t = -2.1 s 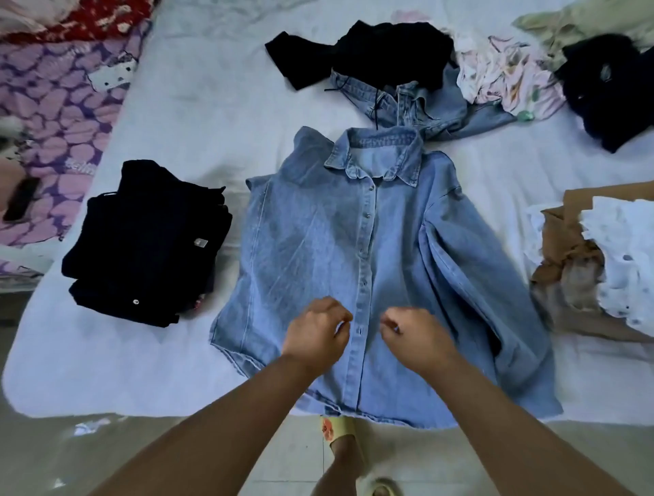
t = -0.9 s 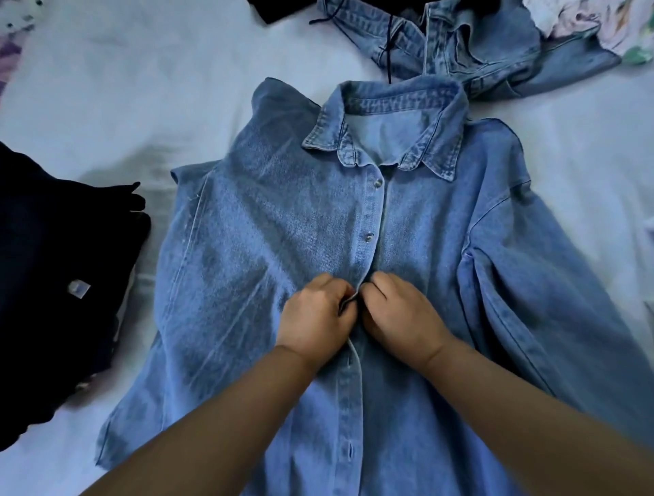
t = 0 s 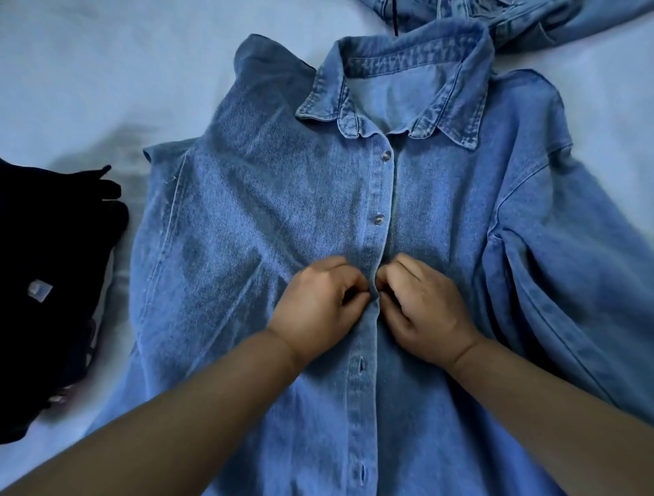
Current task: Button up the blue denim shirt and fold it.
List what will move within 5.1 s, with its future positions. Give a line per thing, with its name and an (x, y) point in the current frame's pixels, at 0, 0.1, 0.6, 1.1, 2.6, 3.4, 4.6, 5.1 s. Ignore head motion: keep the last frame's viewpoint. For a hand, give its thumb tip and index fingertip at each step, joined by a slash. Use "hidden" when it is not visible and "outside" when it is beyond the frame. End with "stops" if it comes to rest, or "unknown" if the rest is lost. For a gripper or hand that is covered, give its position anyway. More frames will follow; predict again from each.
blue denim shirt: (373, 281) (375, 280) (375, 279) (374, 275) (372, 275) (367, 299) stops
left hand: (371, 289)/(365, 293) (371, 289)/(366, 295) (370, 286)/(365, 288) (368, 282)/(368, 286) (365, 279)/(364, 281) (327, 381)/(335, 370) (357, 367)/(358, 359) (364, 363)/(352, 353)
right hand: (379, 289)/(380, 289) (382, 288)/(380, 287) (383, 284)/(380, 284) (382, 277)/(380, 275) (380, 275)/(374, 272) (353, 375)/(349, 366) (362, 371)/(362, 362) (354, 372)/(357, 334)

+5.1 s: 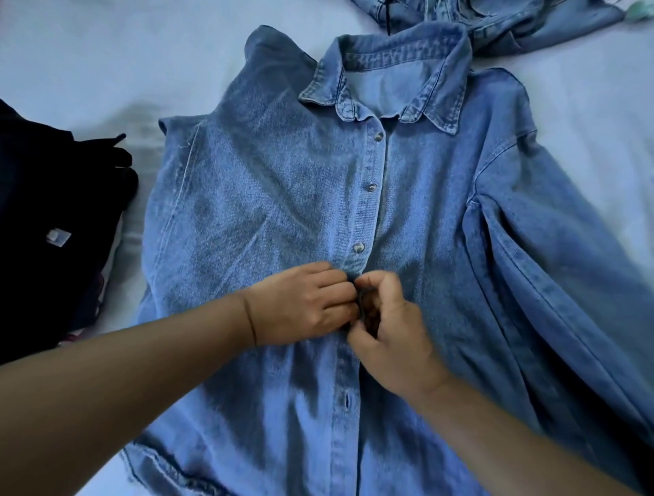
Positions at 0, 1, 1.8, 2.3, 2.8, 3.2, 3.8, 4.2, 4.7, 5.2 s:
blue denim shirt: (363, 254) (361, 256) (363, 263) (364, 269) stops
left hand: (358, 305)/(347, 306) (346, 315)/(340, 309) (347, 413)/(354, 410) (330, 389)/(333, 388) (310, 386)/(316, 385) (336, 389)/(346, 390) (344, 395)/(338, 385) (342, 387)/(336, 384) (350, 388)/(346, 370) (353, 400)/(334, 379)
right hand: (349, 318)/(352, 282) (356, 311)/(358, 279) (376, 413)/(380, 407) (356, 412)/(335, 402) (333, 400)/(328, 405) (351, 393)/(354, 400) (356, 389)/(356, 391) (360, 386)/(358, 388) (339, 397)/(350, 410) (350, 407)/(357, 417)

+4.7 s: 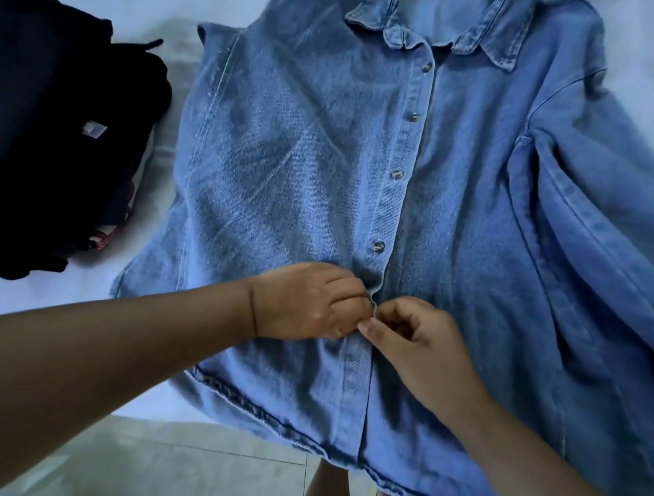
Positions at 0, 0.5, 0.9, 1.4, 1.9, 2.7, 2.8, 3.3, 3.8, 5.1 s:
blue denim shirt: (394, 199) (395, 196) (396, 197) (408, 209) (436, 218) (487, 203) (501, 195) (414, 180) (408, 203) (472, 160)
left hand: (372, 307)/(368, 295) (373, 320)/(354, 304) (377, 324)/(368, 309) (342, 380)/(374, 337) (528, 377)/(515, 331) (592, 324)/(581, 281) (569, 287)/(557, 247) (275, 255)/(280, 234) (426, 206)/(417, 187) (445, 144)/(429, 111)
right hand: (358, 319)/(368, 332) (367, 332)/(376, 337) (364, 323)/(374, 331) (460, 403)/(449, 388) outside unknown

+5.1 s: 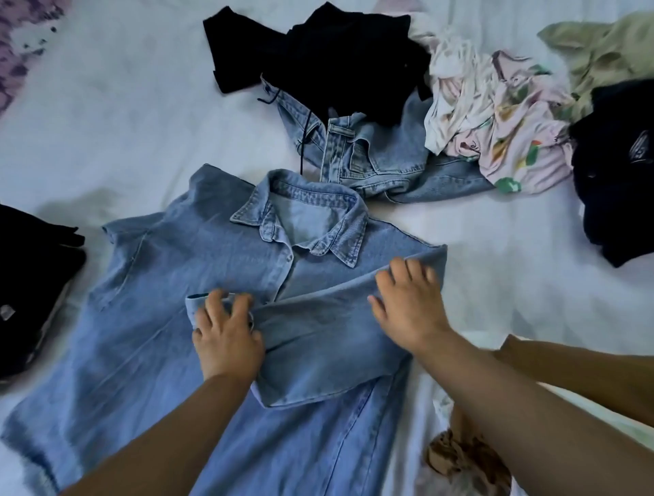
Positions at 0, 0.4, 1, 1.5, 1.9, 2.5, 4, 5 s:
blue denim shirt: (261, 353) (239, 361) (228, 377) (224, 384) (225, 386) (226, 384) (234, 367) (191, 381)
left hand: (251, 334)/(248, 306) (206, 349)/(199, 338) (155, 389)/(156, 389) (144, 373)/(146, 369) (187, 413)/(196, 402) (130, 342)/(133, 318) (175, 350)/(192, 326) (168, 317)/(190, 318)
right hand: (378, 301)/(389, 287) (380, 396)/(387, 325) (375, 366)/(417, 353) (449, 350)/(453, 334) (395, 366)/(387, 312) (226, 372)/(243, 331) (186, 290)/(219, 272) (265, 336)/(280, 311)

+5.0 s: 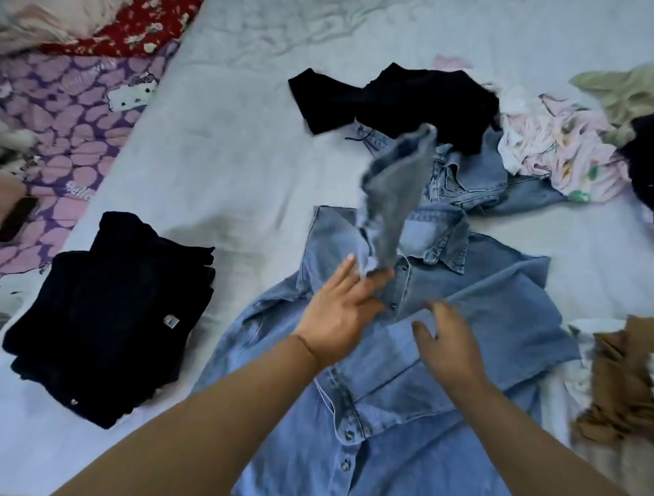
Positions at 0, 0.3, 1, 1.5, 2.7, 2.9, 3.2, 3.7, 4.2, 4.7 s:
blue denim shirt: (378, 363) (375, 372) (379, 371) (387, 379) (376, 339) (374, 337) (374, 344) (376, 344) (377, 346) (370, 382)
left hand: (366, 304)/(373, 307) (369, 395)/(389, 394) (387, 395)/(388, 390) (376, 417)/(383, 403) (279, 298)/(269, 262) (253, 285)/(245, 279) (315, 280)/(306, 252) (333, 225)/(325, 202) (335, 220)/(348, 191) (330, 284)/(310, 279)
right hand: (418, 326)/(423, 306) (489, 414)/(495, 424) (508, 459)/(516, 408) (476, 495)/outside (322, 219)/(313, 203) (314, 237)/(308, 205) (341, 287)/(340, 274) (459, 258)/(457, 236) (454, 251)/(470, 239) (471, 309)/(481, 313)

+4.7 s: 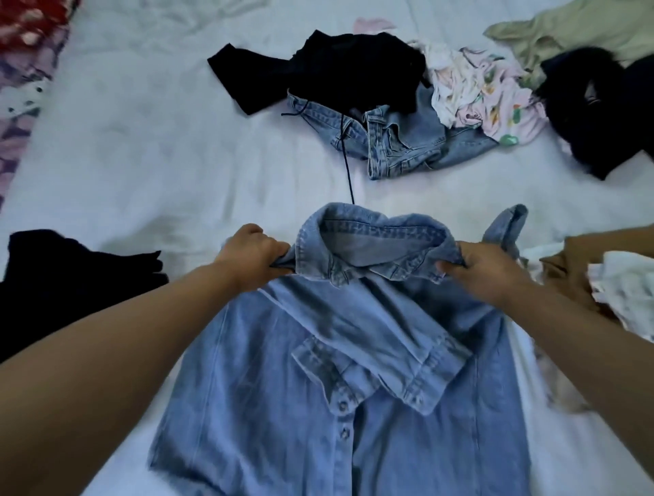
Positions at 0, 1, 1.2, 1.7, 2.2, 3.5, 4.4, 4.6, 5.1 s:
blue denim shirt: (353, 353) (346, 458) (350, 438) (352, 427) (348, 428) (241, 427) (262, 412) (262, 417) (204, 463)
left hand: (294, 265)/(273, 263) (276, 468)/(283, 429) outside/(334, 463) (372, 426)/(369, 354) (371, 421)/(368, 344) (219, 391)/(239, 359) (232, 394)/(210, 345) (218, 417)/(211, 346) (131, 435)/(142, 375)
right hand: (435, 259)/(444, 262) outside outside (478, 454)/(541, 421) (490, 446)/(536, 390) (293, 364)/(328, 332) (293, 418)/(317, 375) (304, 427)/(318, 370) (286, 438)/(272, 377)

